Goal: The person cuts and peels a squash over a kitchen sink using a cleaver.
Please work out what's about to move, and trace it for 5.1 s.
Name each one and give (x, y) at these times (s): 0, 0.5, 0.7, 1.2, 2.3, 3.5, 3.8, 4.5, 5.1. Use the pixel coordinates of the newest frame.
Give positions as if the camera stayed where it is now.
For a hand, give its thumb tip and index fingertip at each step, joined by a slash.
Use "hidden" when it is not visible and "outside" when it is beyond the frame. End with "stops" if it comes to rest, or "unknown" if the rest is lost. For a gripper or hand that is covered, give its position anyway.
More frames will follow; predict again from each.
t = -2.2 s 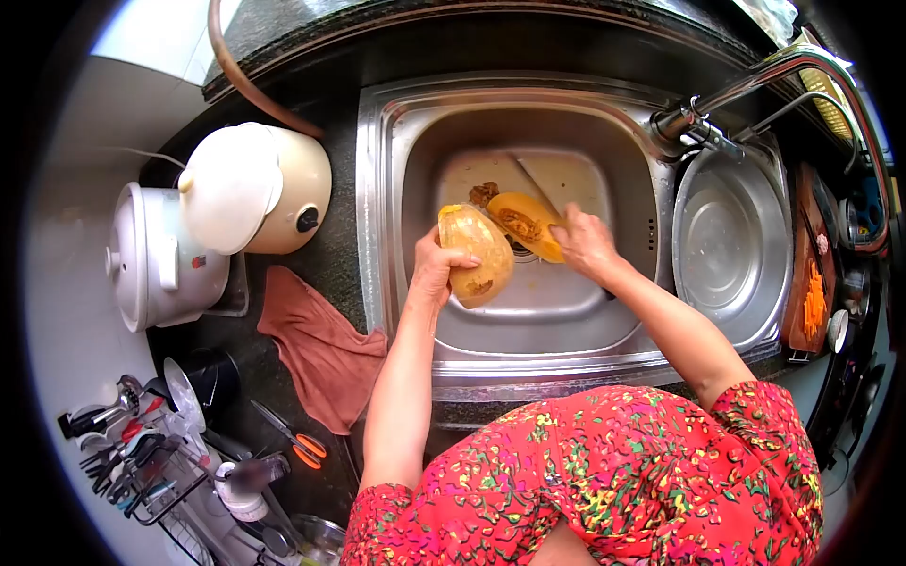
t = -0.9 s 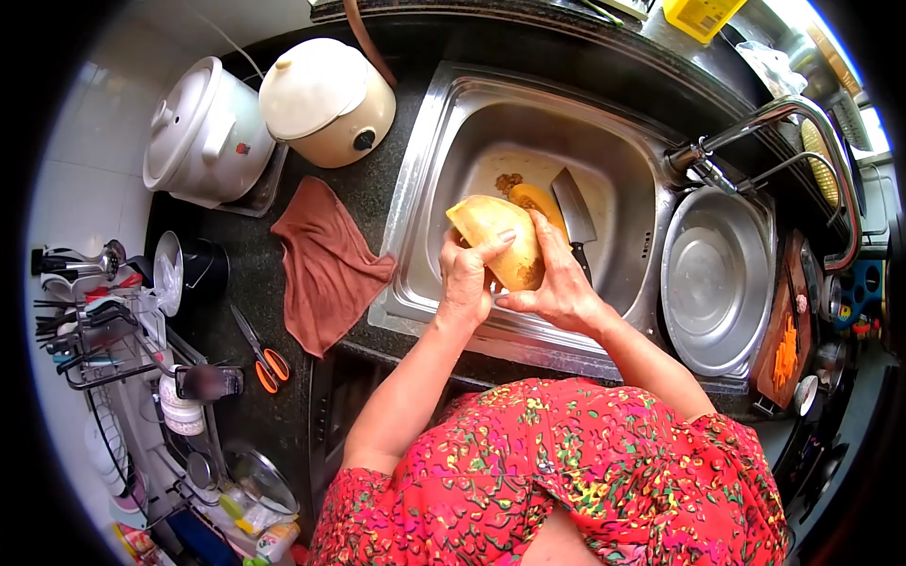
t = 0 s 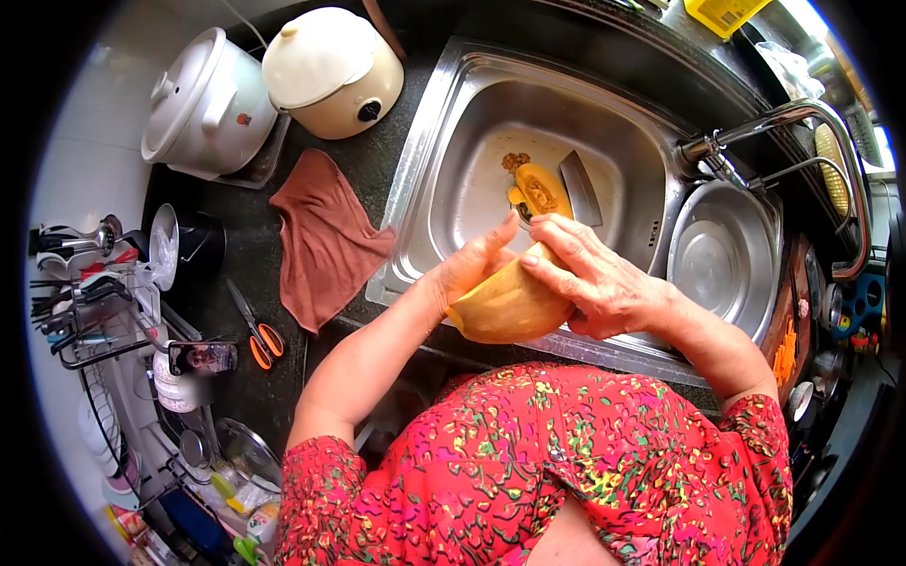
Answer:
large squash piece with tan skin: (512, 301) (537, 237) (522, 213) (501, 212) (510, 195) (509, 198) (508, 199) (501, 199) (493, 189)
steel cleaver with dark handle: (580, 192) (580, 192) (580, 192) (580, 192) (563, 173) (491, 244) (489, 246) (500, 242) (485, 225)
left hand: (503, 204)/(563, 259) (534, 217)/(567, 218) (511, 181)/(531, 179) (481, 167)/(504, 170) (465, 143)/(496, 153) (464, 157)/(491, 171) (462, 162)/(488, 174) (453, 170)/(484, 178) (458, 180)/(477, 170)
right hand: (563, 306)/(529, 258) (570, 228)/(558, 167) (564, 215)/(559, 172) (521, 228)/(526, 183) (581, 235)/(584, 203) (554, 258)/(545, 219) (551, 257)/(543, 225) (552, 255)/(555, 218) (544, 261)/(550, 196)

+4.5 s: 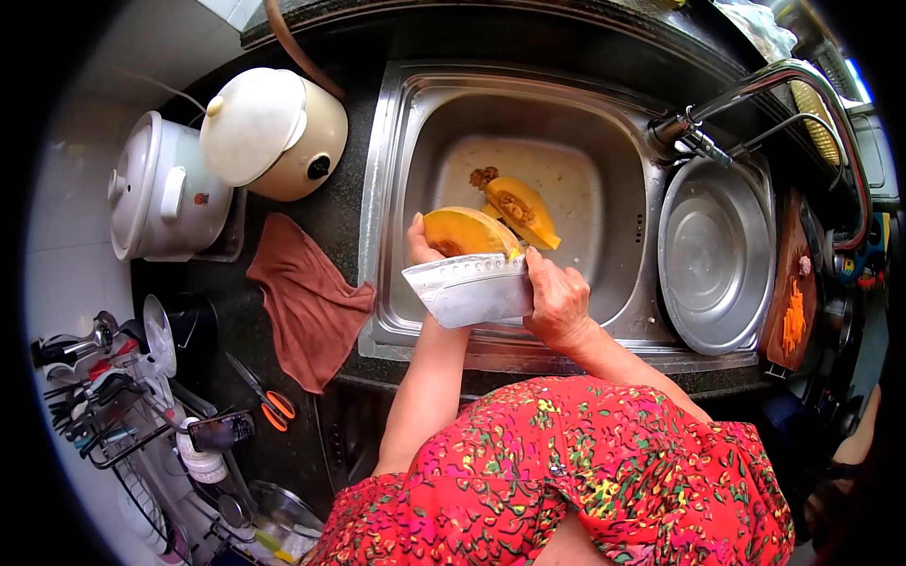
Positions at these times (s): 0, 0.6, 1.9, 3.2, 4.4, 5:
large squash piece with tan skin: (471, 235) (460, 230) (431, 204) (464, 242) (466, 216) (456, 209)
steel cleaver with dark handle: (476, 289) (455, 276) (479, 226) (548, 201) (467, 273) (475, 254)
left hand: (416, 216)/(450, 216) (421, 229)/(440, 212) (396, 182)/(414, 176) (424, 192)/(439, 196) (407, 198)/(480, 189) (400, 201)/(457, 188)
right hand: (534, 285)/(530, 249) (527, 292)/(519, 229) (512, 283)/(523, 213) (549, 279)/(538, 259) (535, 290)/(532, 247) (527, 294)/(526, 215)

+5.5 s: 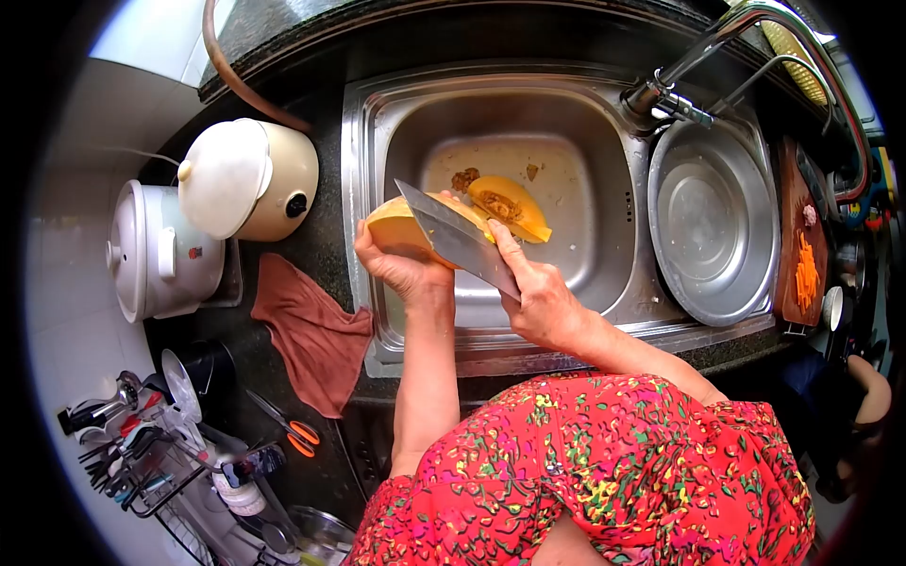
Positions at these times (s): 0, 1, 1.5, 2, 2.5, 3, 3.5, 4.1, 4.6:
large squash piece with tan skin: (413, 231) (431, 245) (447, 253) (448, 236) (450, 254) (452, 245) (455, 250) (444, 256) (423, 237)
steel cleaver with dark handle: (462, 242) (482, 223) (482, 234) (467, 280) (483, 209) (445, 311) (440, 324) (463, 310) (450, 280)
left hand: (356, 227)/(405, 191) (366, 224)/(392, 207) (388, 218)/(425, 205) (398, 222)/(436, 212) (390, 223)/(426, 211) (398, 222)/(469, 220) (405, 222)/(467, 224) (399, 234)/(461, 237) (369, 241)/(406, 224)
right hand: (511, 293)/(502, 218) (513, 292)/(496, 259) (528, 277)/(518, 220) (535, 295)/(508, 234) (536, 280)/(517, 231) (527, 303)/(505, 261) (529, 311)/(499, 265) (533, 303)/(514, 258) (514, 294)/(509, 270)

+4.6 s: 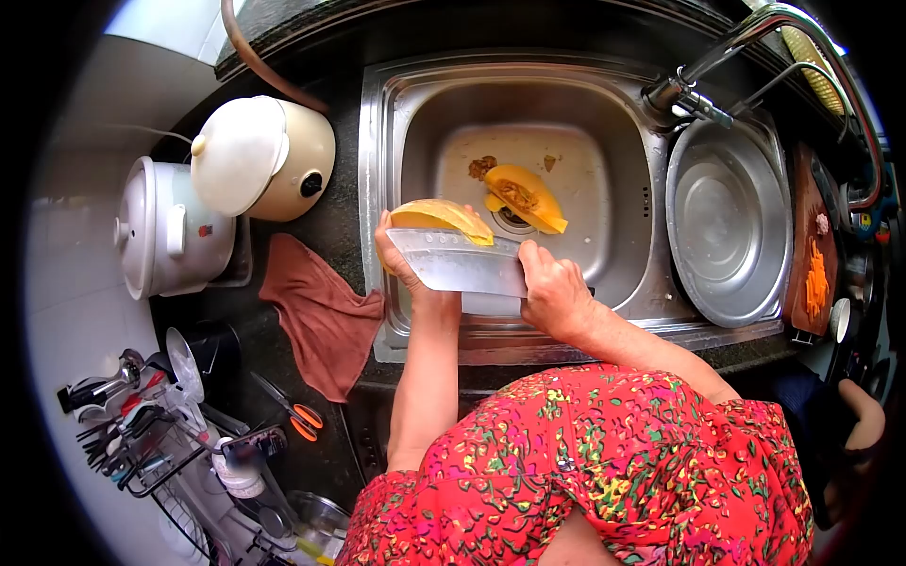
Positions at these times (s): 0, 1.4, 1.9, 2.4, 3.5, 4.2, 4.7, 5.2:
large squash piece with tan skin: (440, 221) (475, 253) (462, 225) (458, 220) (456, 220) (453, 253) (459, 230) (469, 237)
steel cleaver with dark handle: (466, 265) (513, 191) (467, 299) (468, 280) (469, 265) (557, 183) (472, 280) (449, 309)
left hand: (385, 222)/(423, 207) (419, 202)/(478, 202) (396, 199)/(476, 188) (390, 209)/(469, 187) (386, 223)/(443, 201) (390, 209)/(455, 200) (402, 214)/(475, 210) (417, 206)/(474, 211)
right hand: (530, 283)/(526, 258) (564, 251)/(534, 204) (546, 301)/(529, 264) (543, 293)/(531, 268) (536, 283)/(530, 265) (568, 260)/(560, 260) (543, 286)/(530, 256) (542, 304)/(517, 266)

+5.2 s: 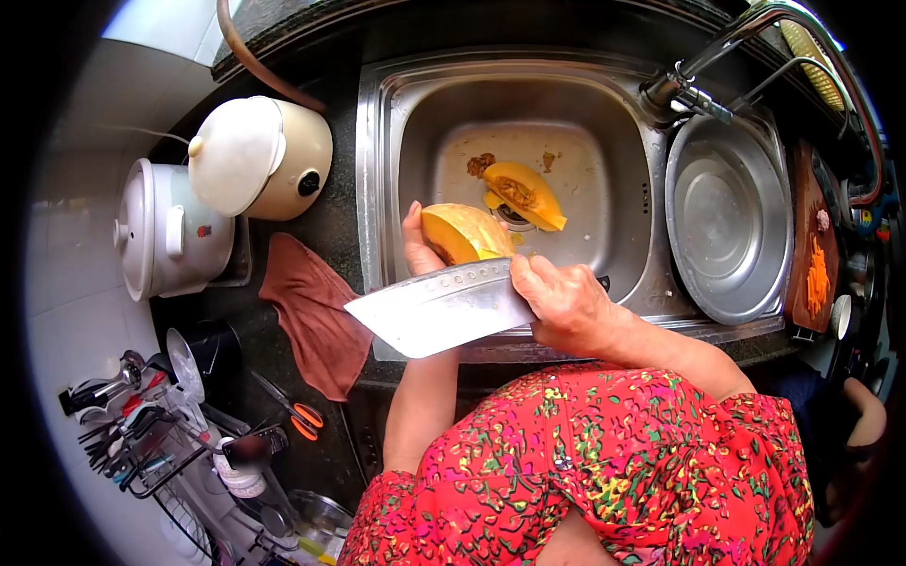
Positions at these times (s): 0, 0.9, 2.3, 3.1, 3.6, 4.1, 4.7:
large squash piece with tan skin: (467, 235) (458, 232) (453, 230) (453, 232) (439, 230) (438, 242) (440, 250)
steel cleaver with dark handle: (447, 307) (458, 278) (468, 266) (458, 292) (459, 265) (473, 226) (536, 183)
left hand: (414, 204)/(472, 209) (414, 221)/(449, 215) (390, 218)/(467, 203) (385, 222)/(450, 204) (370, 237)/(426, 203) (392, 234)/(427, 196) (363, 215)/(443, 187)
right hand: (541, 301)/(515, 263) (529, 297)/(524, 278) (541, 294)/(528, 276) (536, 296)/(525, 279) (525, 292)/(524, 280) (530, 286)/(519, 257) (554, 263)/(551, 265)

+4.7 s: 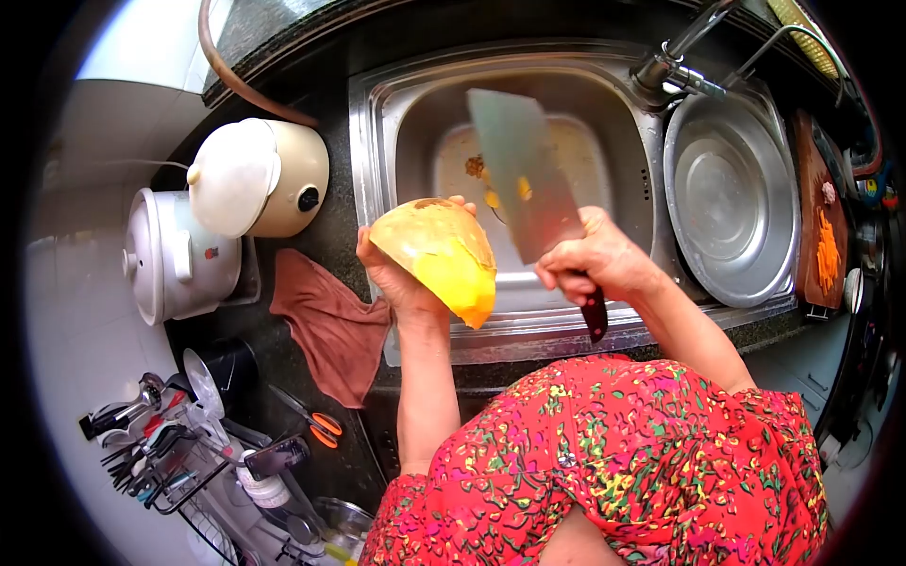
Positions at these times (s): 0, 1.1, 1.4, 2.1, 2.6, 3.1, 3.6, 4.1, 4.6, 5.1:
large squash piece with tan skin: (436, 256) (446, 228) (428, 232) (429, 243) (429, 242) (455, 243) (441, 251) (464, 253) (481, 250) (474, 232)
steel cleaver with dark handle: (525, 181) (468, 274) (468, 275) (469, 249) (485, 215) (534, 189) (504, 228) (530, 160) (502, 175) (479, 302)
left hand: (358, 229)/(435, 193) (369, 242)/(435, 202) (350, 247)/(417, 196) (365, 251)/(416, 194) (362, 253)/(405, 196) (372, 230)/(444, 187) (362, 232)/(444, 187) (388, 234)/(451, 201) (415, 212)/(461, 195) (418, 216)/(458, 203)
right hand: (550, 260)/(547, 262) (535, 291)/(526, 275) (534, 290)/(527, 273) (533, 283)/(525, 263) (527, 272)/(499, 232) (550, 269)/(541, 265) (579, 246)/(539, 212) (552, 234)/(536, 212) (566, 245)/(550, 208) (557, 285)/(542, 250)

